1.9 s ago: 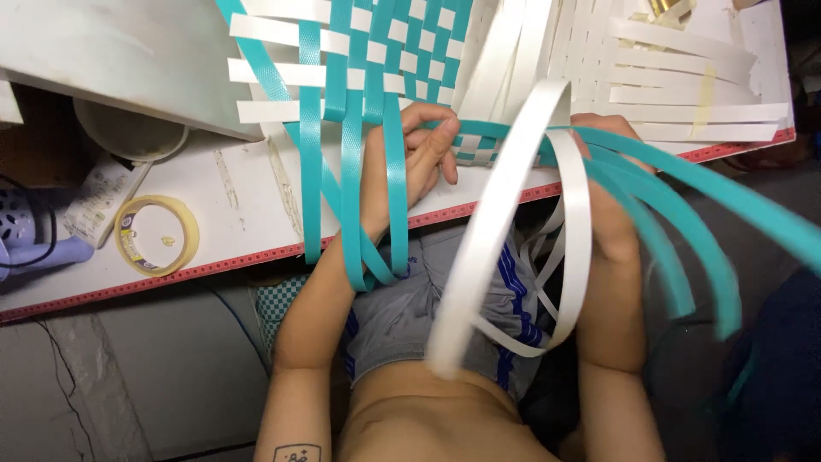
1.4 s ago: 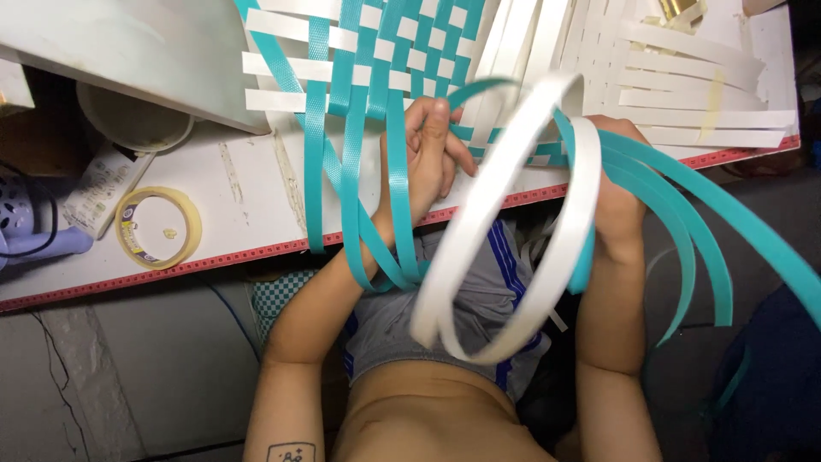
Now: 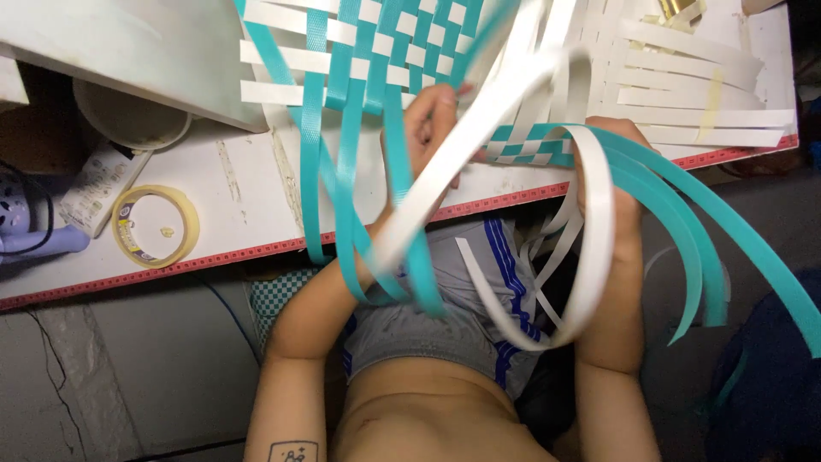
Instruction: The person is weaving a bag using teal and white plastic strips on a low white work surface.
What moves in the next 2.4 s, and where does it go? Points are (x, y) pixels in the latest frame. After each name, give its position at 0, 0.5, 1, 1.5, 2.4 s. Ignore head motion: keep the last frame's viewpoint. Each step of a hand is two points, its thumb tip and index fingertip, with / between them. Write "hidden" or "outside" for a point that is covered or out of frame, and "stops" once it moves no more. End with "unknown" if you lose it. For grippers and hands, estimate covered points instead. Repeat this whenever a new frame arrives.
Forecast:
left hand: (449, 95)/(474, 98) (469, 103)/(470, 57) (426, 105)/(486, 67) (493, 110)/(489, 85) (498, 124)/(496, 64)
right hand: (571, 170)/(567, 171) (575, 182)/(571, 182) (585, 180)/(580, 182) stops

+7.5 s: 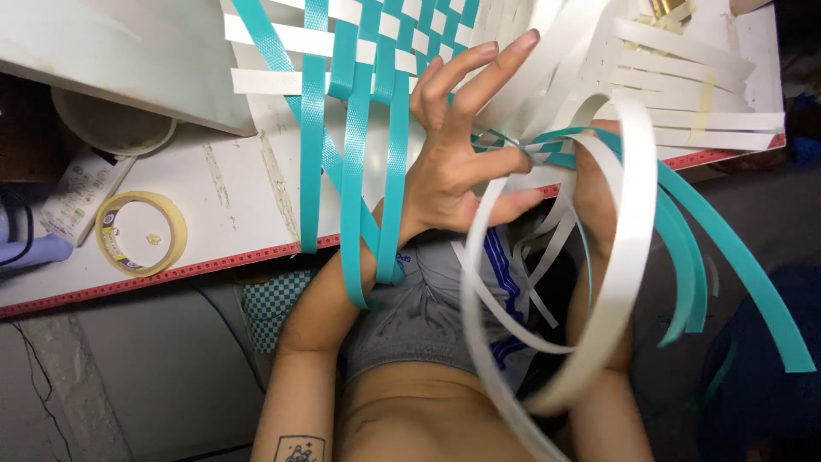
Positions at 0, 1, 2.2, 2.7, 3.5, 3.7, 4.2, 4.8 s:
left hand: (549, 204)/(520, 181) (536, 103)/(517, 116) (554, 104)/(562, 124) (531, 109)/(539, 111) (581, 137)/(559, 150) (583, 157)/(560, 165) (577, 140)/(567, 142) (548, 111)/(551, 110)
right hand: (582, 130)/(577, 120) (573, 159)/(570, 150) (590, 171)/(588, 162) (585, 170)/(581, 161) (586, 179)/(585, 170) (587, 179)/(585, 172) (582, 178)/(581, 171) (576, 173)/(576, 167)

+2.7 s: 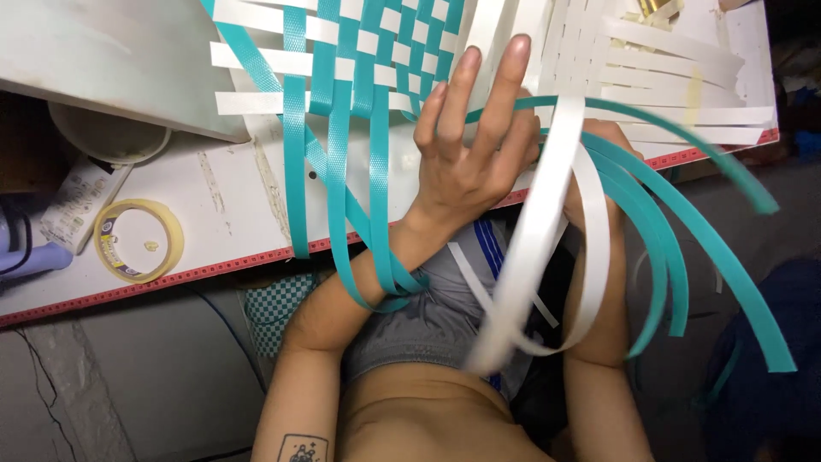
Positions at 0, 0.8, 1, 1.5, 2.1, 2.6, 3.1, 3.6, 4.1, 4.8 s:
left hand: (514, 108)/(524, 110) (565, 135)/(546, 149) (567, 155)/(548, 163) (558, 138)/(551, 140) (532, 110)/(534, 109) (553, 121)/(574, 104) (522, 115)/(579, 105) (556, 121)/(561, 119) (559, 129)/(552, 127) (547, 137)/(551, 140)
right hand: (579, 168)/(575, 160) (580, 177)/(579, 168) (581, 178)/(579, 171) (577, 177)/(575, 170) (570, 172)/(570, 166) (567, 174)/(568, 168) (552, 143)/(555, 136) (551, 142)/(555, 135) (578, 146)/(572, 140) (579, 135)/(582, 136)

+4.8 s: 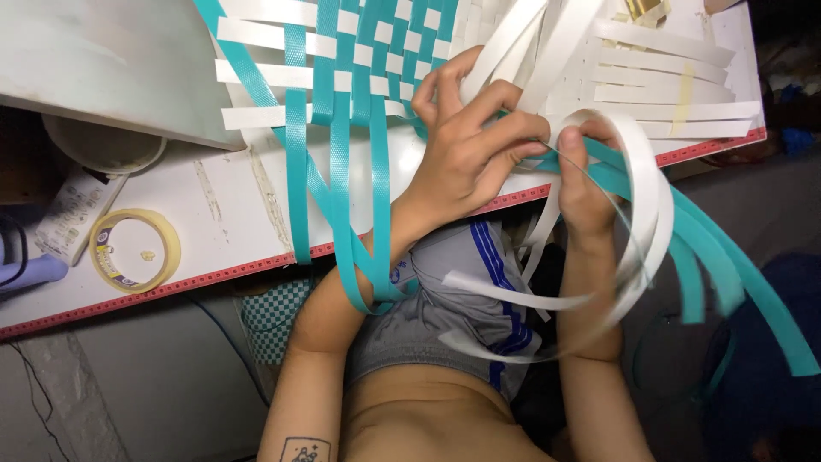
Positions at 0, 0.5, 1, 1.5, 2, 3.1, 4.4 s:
left hand: (540, 134)/(544, 137) (554, 132)/(564, 110) (546, 115)/(549, 125) (543, 105)/(543, 101) (539, 102)/(540, 104) (557, 140)/(543, 136) (571, 134)/(548, 136)
right hand: (571, 131)/(574, 133) (558, 136)/(559, 137) (570, 140)/(565, 141) (572, 151)/(537, 153) (573, 147)/(553, 122) (522, 145)/(531, 157) (622, 145)/(584, 143)

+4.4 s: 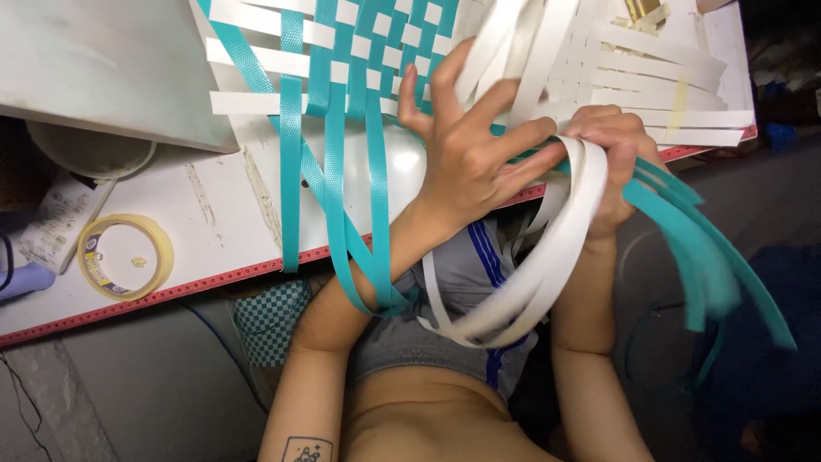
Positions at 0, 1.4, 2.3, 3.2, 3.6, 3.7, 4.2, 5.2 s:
teal and white woven bag: (464, 87) (474, 96) (462, 106) (454, 99) (451, 100) (451, 99) (453, 101) (448, 105)
left hand: (572, 135)/(548, 137) (565, 114)/(574, 118) (566, 178)/(523, 137) (550, 155)/(510, 103) (552, 181)/(496, 116) (509, 156)/(456, 113) (445, 125)/(439, 124) (420, 141)/(389, 108)
right hand: (623, 145)/(584, 144) (623, 145)/(575, 153) (621, 140)/(594, 167) (614, 122)/(575, 139) (617, 123)/(580, 135) (620, 124)/(583, 136) (619, 125)/(584, 132) (589, 128)/(574, 126)

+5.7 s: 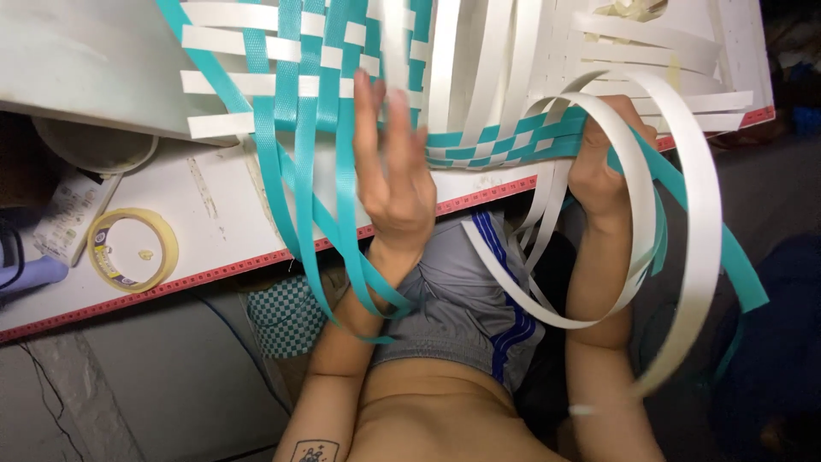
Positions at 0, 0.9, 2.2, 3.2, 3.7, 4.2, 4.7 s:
left hand: (407, 123)/(397, 98) (413, 107)/(405, 79) (451, 82)/(424, 55) (425, 99)/(457, 78) (506, 92)/(484, 118) (543, 124)/(536, 136) (526, 84)/(518, 117)
right hand: (594, 109)/(578, 108) (596, 109)/(577, 115) (582, 104)/(569, 113) (572, 101)/(560, 113) (581, 101)/(565, 118) (575, 115)/(562, 118) (579, 116)/(563, 123)

